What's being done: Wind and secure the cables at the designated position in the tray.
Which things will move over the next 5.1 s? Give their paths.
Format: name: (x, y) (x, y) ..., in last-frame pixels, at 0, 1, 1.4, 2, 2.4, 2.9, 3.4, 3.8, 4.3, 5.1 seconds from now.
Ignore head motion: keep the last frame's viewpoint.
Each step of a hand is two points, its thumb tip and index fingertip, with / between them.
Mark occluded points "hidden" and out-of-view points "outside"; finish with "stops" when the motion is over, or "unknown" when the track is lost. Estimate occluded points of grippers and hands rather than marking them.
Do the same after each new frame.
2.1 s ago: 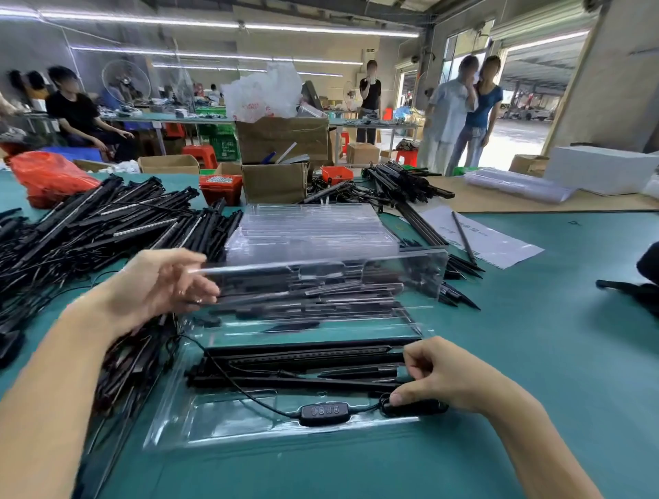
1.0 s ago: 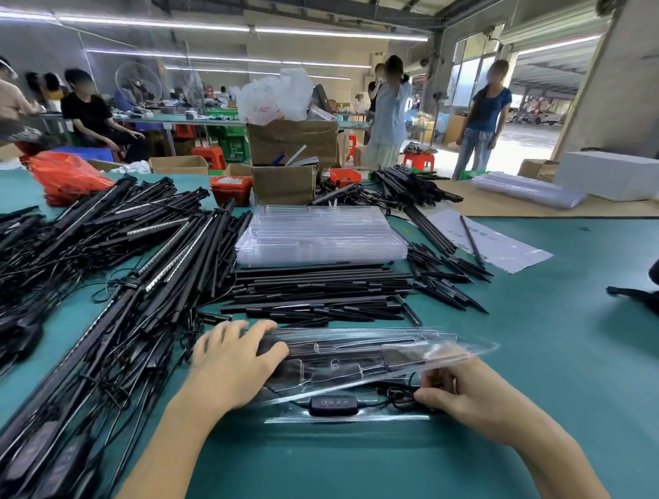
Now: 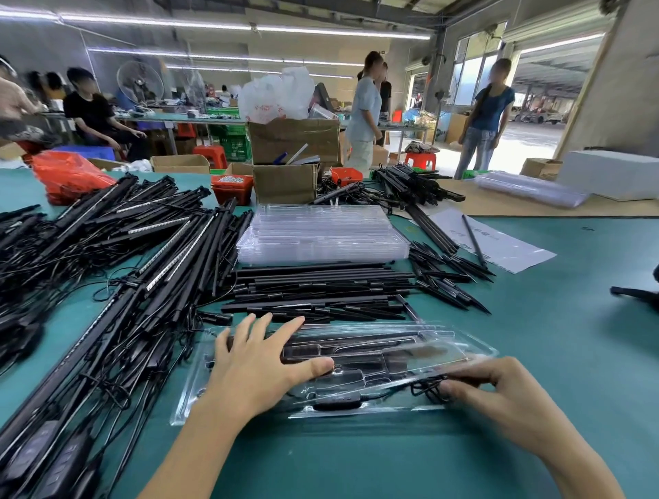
black coiled cable with inline controller: (430, 389) (418, 393) (416, 386) (415, 384) (416, 384) (417, 387) (418, 389) (418, 393) (416, 390) (420, 385)
left hand: (329, 358)/(300, 311) (357, 395)/(351, 369) (359, 407)/(351, 374) (358, 403)/(352, 363) (358, 401)/(349, 362) (355, 403)/(348, 365) (353, 399)/(345, 360) (352, 400)/(344, 360) (351, 396)/(342, 356) (327, 368)/(336, 338)
right hand: (440, 389)/(429, 382) (428, 403)/(465, 358) (450, 374)/(484, 395) (451, 367)/(464, 384) (455, 370)/(466, 385) (455, 378)/(469, 388) (454, 379)/(474, 382) (454, 382)/(471, 388) (451, 378)/(463, 381) (401, 338)/(409, 319)

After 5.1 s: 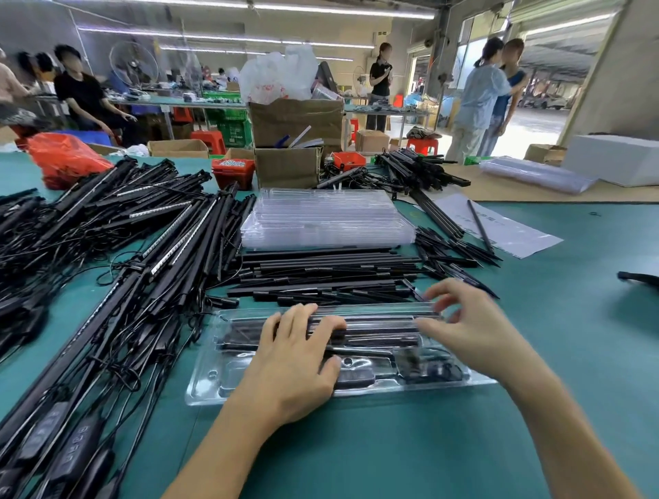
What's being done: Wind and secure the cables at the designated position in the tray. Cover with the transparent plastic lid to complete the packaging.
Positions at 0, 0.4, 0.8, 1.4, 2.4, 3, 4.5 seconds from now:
clear plastic clamshell tray with black lamp parts: (338, 352) (354, 359) (355, 360) (356, 360) (357, 361) (379, 337) (382, 335)
black coiled cable with inline controller: (430, 368) (430, 384) (426, 387) (422, 385) (425, 381) (471, 352) (470, 352)
left hand: (337, 351)/(345, 321) (337, 337)/(336, 316) (333, 339)/(316, 296) (334, 339)/(314, 298) (212, 327)/(236, 310) (249, 306)/(222, 336) (255, 283)/(278, 225)
right hand: (412, 321)/(419, 303) (359, 363)/(372, 343) (353, 367)/(369, 343) (351, 375)/(370, 343) (359, 360)/(388, 340) (371, 311)/(386, 286) (371, 309)/(389, 291)

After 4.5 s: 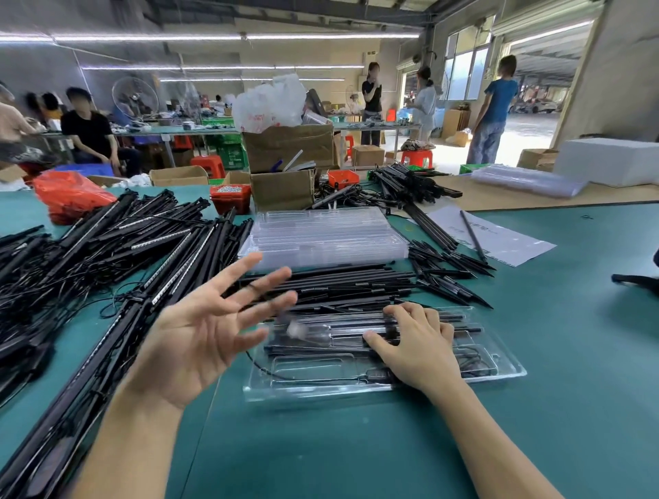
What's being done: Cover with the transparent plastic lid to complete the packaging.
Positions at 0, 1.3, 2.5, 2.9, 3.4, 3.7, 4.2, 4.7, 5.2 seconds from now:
clear plastic clamshell tray with black lamp parts: (379, 352) (372, 343) (481, 290) (550, 305) (571, 300) (571, 296) (563, 289) stops
black coiled cable with inline controller: (465, 365) (462, 361) (542, 327) (606, 350) hidden hidden hidden hidden hidden
left hand: (247, 311)/(268, 254) (266, 335)/(243, 319) (282, 322)/(277, 284) (260, 331)/(270, 311) (268, 334)/(281, 323) (270, 336)/(281, 326) (281, 333)/(286, 324) (278, 279)/(270, 267) (287, 271)/(281, 248)
right hand: (366, 327)/(384, 307) (482, 315)/(486, 342) (443, 292)/(443, 292) (524, 296)/(528, 299) (571, 292)/(560, 302) (569, 322)/(546, 307) (454, 274)/(447, 271) (360, 312)/(364, 330) (355, 312)/(362, 330)

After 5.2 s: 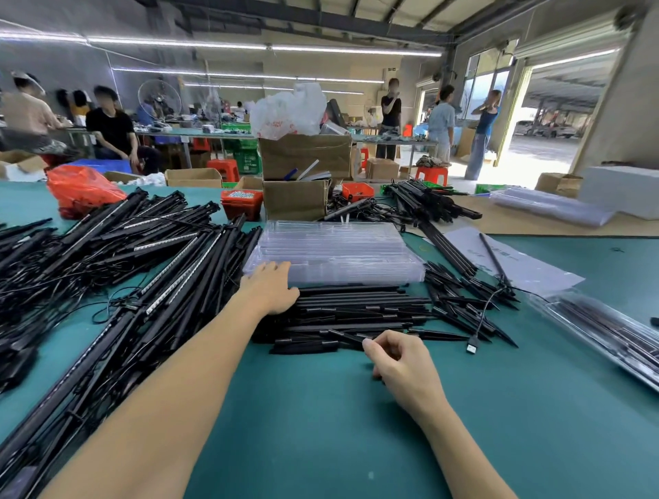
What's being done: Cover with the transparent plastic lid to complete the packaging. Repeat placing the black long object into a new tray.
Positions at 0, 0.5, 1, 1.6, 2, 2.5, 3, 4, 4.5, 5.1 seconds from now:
clear plastic clamshell tray: (335, 245) (334, 252) (343, 257) (345, 257) (345, 256) (342, 257) (343, 257) (368, 225) (398, 288) (374, 416)
black pointed plastic stake: (306, 348) (306, 348) (308, 377) (307, 388) (307, 388) (307, 388) (307, 388) (307, 388) hidden hidden
left hand: (293, 287)/(289, 261) (301, 288)/(291, 277) (296, 272)/(290, 281) (290, 262)/(294, 274) (291, 273)/(293, 279) (280, 272)/(290, 277) (288, 271)/(288, 275) (304, 284)/(314, 286) (296, 424)/(329, 406) (271, 348)/(244, 318)
right hand: (364, 340)/(371, 361) (365, 340)/(371, 363) (365, 339)/(370, 361) (367, 340)/(367, 360) (366, 340)/(367, 360) (366, 339)/(367, 361) (365, 338)/(366, 360) (324, 382)/(322, 384) (486, 305)/(417, 296) (485, 311)/(423, 299)

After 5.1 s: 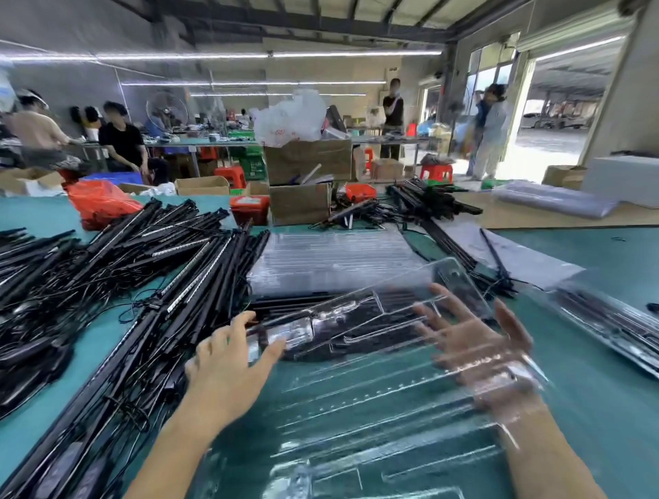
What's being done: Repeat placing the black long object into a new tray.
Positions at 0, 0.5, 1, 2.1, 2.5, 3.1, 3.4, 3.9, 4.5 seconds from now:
clear plastic clamshell tray: (376, 396) (382, 438) (368, 456) (353, 457) (357, 455) (349, 463) (352, 455) (384, 444) (378, 458)
left hand: (280, 337)/(255, 313) (282, 348)/(275, 353) (289, 358)/(301, 357) (313, 380)/(288, 350) (311, 396)/(281, 360) (256, 363)/(237, 350) (256, 352)/(244, 339) (255, 349)/(264, 368) (281, 403)/(256, 345)
right hand: (473, 297)/(419, 289) (477, 371)/(462, 344) (399, 371)/(424, 361) (418, 343)/(418, 343) (404, 341)/(416, 348) (408, 334)/(419, 349) (389, 332)/(402, 349) (355, 346)/(371, 323) (350, 358)/(366, 332)

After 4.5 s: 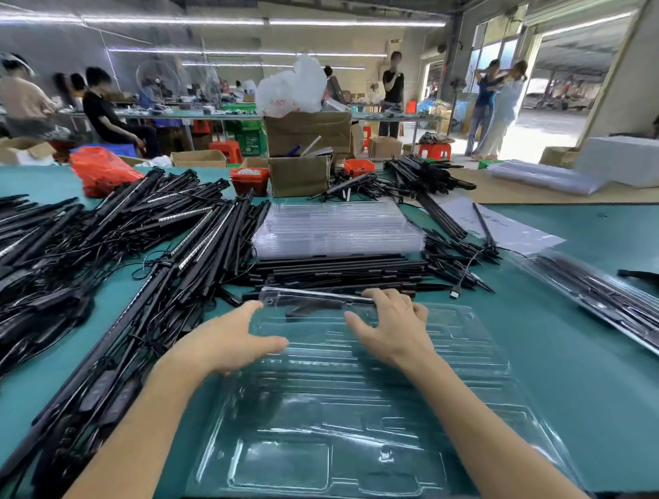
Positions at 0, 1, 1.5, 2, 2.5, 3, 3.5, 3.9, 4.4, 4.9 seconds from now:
clear plastic clamshell tray: (371, 386) (369, 391) (330, 385) stops
black pointed plastic stake: hidden hidden (336, 311) (390, 354) (394, 403) (400, 413) (388, 416) (388, 416) (406, 412) (407, 414)
left hand: (287, 342)/(263, 297) (309, 285)/(308, 283) (335, 318)/(334, 314) (391, 367)/(380, 359) (395, 411)/(392, 374) (398, 414)/(410, 402) (397, 364)/(375, 364) (388, 381)/(410, 372) (428, 408)/(405, 385) (417, 410)/(410, 393)
right hand: (348, 308)/(362, 289) (332, 331)/(332, 324) (394, 267)/(376, 269) (392, 280)/(388, 306) (394, 283)/(389, 307) (388, 289)/(387, 308) (385, 295)/(387, 311) stops

